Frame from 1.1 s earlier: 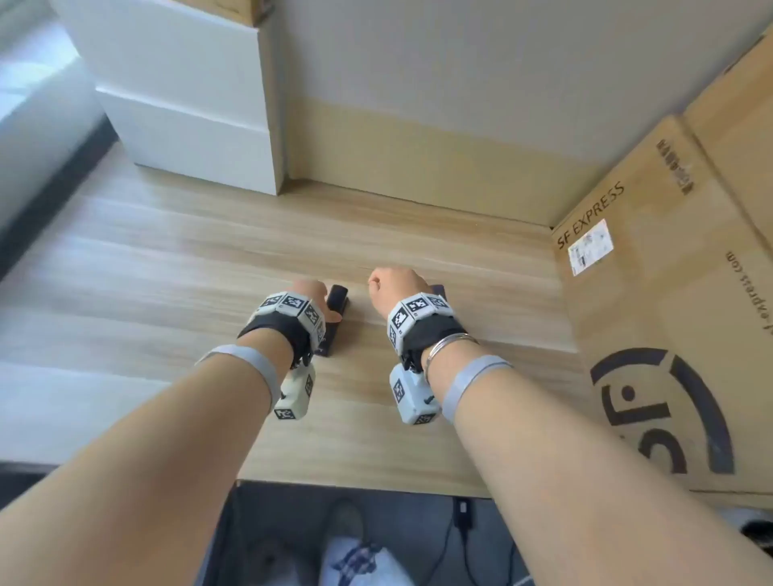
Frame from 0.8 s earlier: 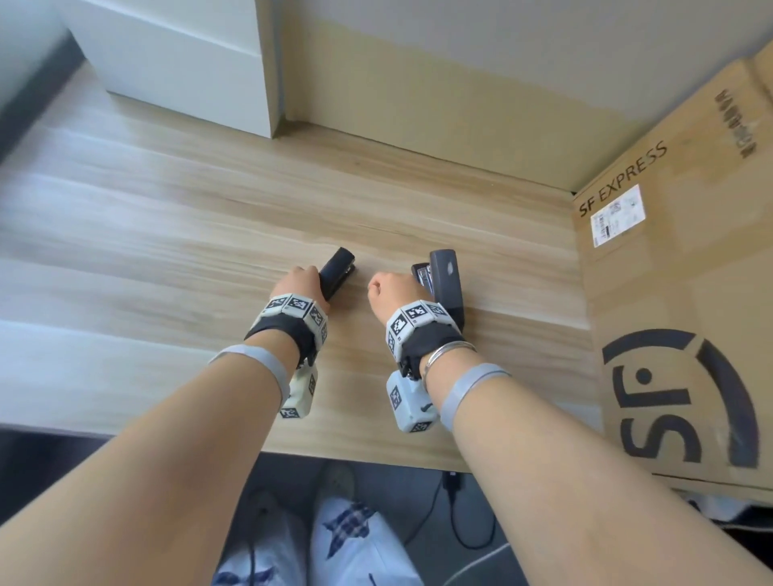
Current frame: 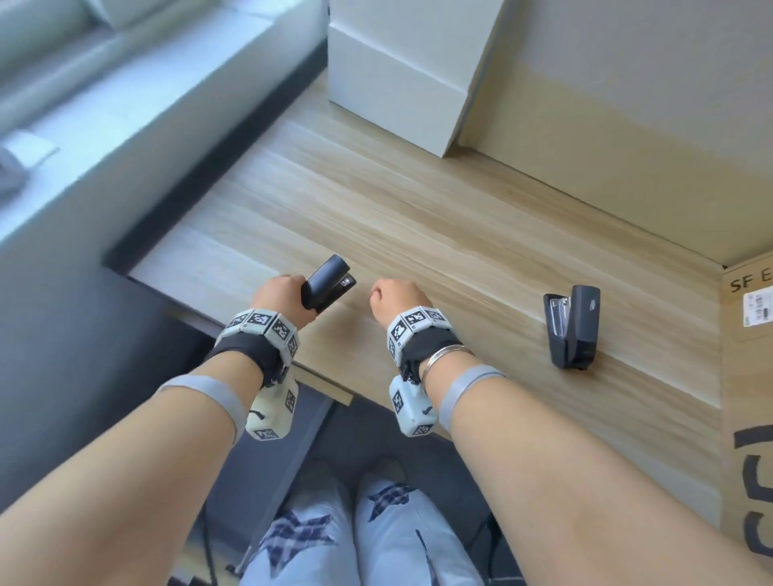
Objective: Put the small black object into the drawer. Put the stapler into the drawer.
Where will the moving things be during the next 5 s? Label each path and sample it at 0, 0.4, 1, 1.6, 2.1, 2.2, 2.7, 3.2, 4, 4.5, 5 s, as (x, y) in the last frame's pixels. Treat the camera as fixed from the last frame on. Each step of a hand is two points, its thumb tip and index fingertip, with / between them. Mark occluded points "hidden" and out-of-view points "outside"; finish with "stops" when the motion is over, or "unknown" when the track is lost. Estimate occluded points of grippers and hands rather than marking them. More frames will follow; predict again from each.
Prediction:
small black stapler: (324, 285) (193, 358) (212, 410) (220, 410) hidden hidden hidden hidden hidden hidden hidden
large dark gray stapler: (575, 326) (575, 326) (575, 326) (575, 326) (575, 326) (575, 326) (575, 326) (567, 324) (534, 310) (400, 289) (211, 368)
left hand: (307, 309)/(302, 296) (179, 389)/(168, 380) (199, 436)/(192, 424) (209, 434)/(197, 420) (230, 388)/(234, 379) (248, 369)/(251, 367) (473, 328)/(469, 312) (604, 342)/(592, 324) (523, 331)/(553, 271) (393, 316)/(403, 240) (211, 396)/(202, 317)
right hand: (382, 289)/(373, 295) (259, 339)/(254, 347) (253, 393)/(247, 402) (266, 389)/(258, 398) (283, 370)/(270, 380) (300, 359)/(287, 369) (529, 349)/(508, 355) (627, 390)/(604, 390) (574, 355)/(552, 356) (445, 327)/(433, 332) (268, 369)/(264, 375)

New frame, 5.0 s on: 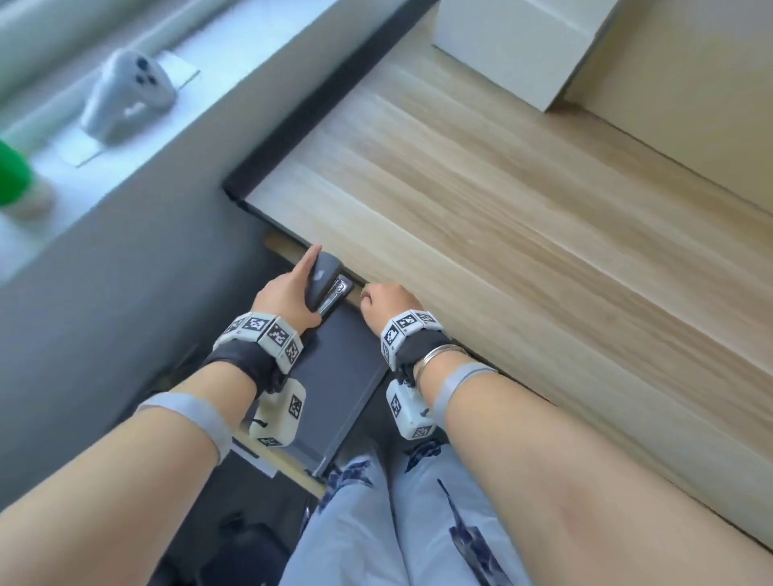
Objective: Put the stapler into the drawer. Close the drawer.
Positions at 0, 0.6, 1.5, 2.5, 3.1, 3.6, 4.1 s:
large dark gray stapler: (324, 288) (326, 354) (329, 355) (325, 357) (325, 357) hidden hidden
gray drawer with wooden front: (316, 387) (316, 387) (316, 387) (300, 372) (316, 337) (321, 318) (327, 299)
left hand: (322, 313)/(318, 240) (320, 375)/(314, 362) (318, 382)/(306, 363) (248, 437)/(237, 445) (299, 371)/(293, 376) unknown
right hand: (370, 297)/(363, 303) (370, 350)/(362, 360) (367, 349)/(362, 359) (366, 359)/(358, 370) (410, 354)/(401, 362) (430, 358)/(420, 366) (440, 361)/(428, 368)

